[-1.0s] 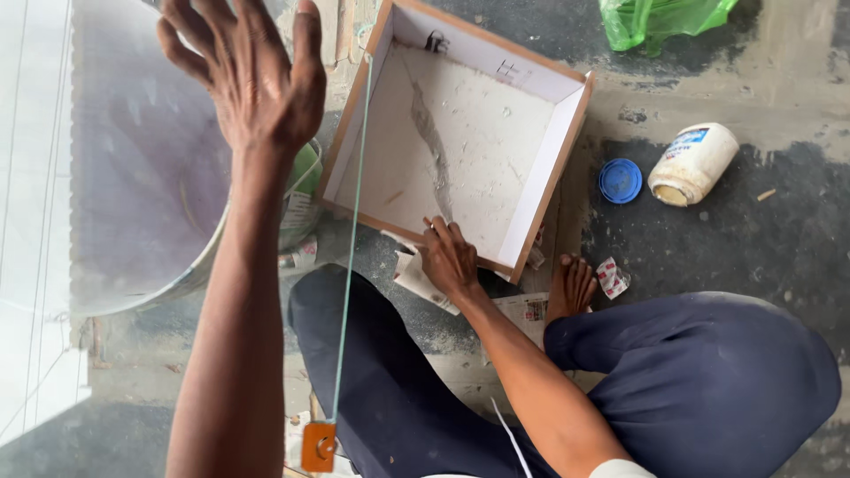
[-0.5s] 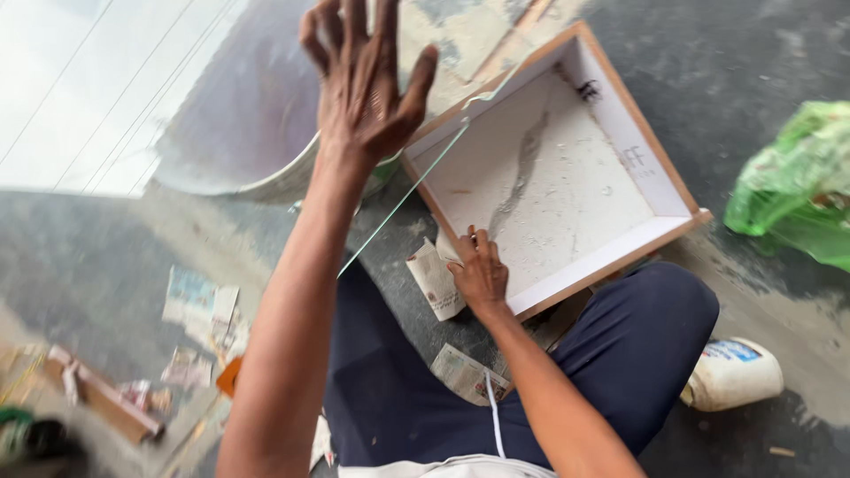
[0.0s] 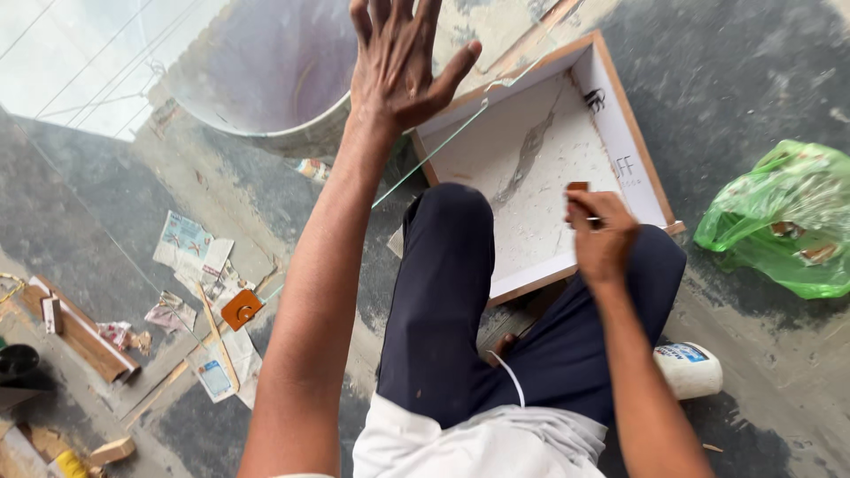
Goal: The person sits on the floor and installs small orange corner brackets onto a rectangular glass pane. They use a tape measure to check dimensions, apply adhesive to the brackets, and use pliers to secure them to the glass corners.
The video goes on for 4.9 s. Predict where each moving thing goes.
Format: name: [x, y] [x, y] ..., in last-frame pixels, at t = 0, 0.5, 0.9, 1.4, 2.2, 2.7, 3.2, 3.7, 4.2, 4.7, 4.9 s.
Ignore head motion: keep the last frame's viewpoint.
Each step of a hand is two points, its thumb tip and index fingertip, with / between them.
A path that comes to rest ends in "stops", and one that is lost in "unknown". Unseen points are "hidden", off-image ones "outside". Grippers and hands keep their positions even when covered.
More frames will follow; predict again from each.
rectangular glass pane: [233, 82] [249, 52] [253, 65] [271, 88] [255, 78] [247, 78] [246, 77] [222, 34] [296, 62] stops
small orange bracket: [578, 193] [733, 413] [556, 201] [490, 98] [488, 90] [489, 91] [488, 93] [485, 89] [481, 97] stops
purple and white tape measure: hidden hidden hidden hidden hidden hidden hidden hidden hidden [515, 440] [541, 436]
right hand: [572, 197]/[573, 180] [744, 407]/[749, 409] [573, 209]/[575, 206] [511, 113]/[510, 123] [497, 101]/[495, 108] [497, 101]/[493, 112] [492, 100]/[493, 108] [548, 95]/[516, 94] [656, 283]/[697, 246] [555, 453]/[565, 458] [512, 429]/[529, 418]

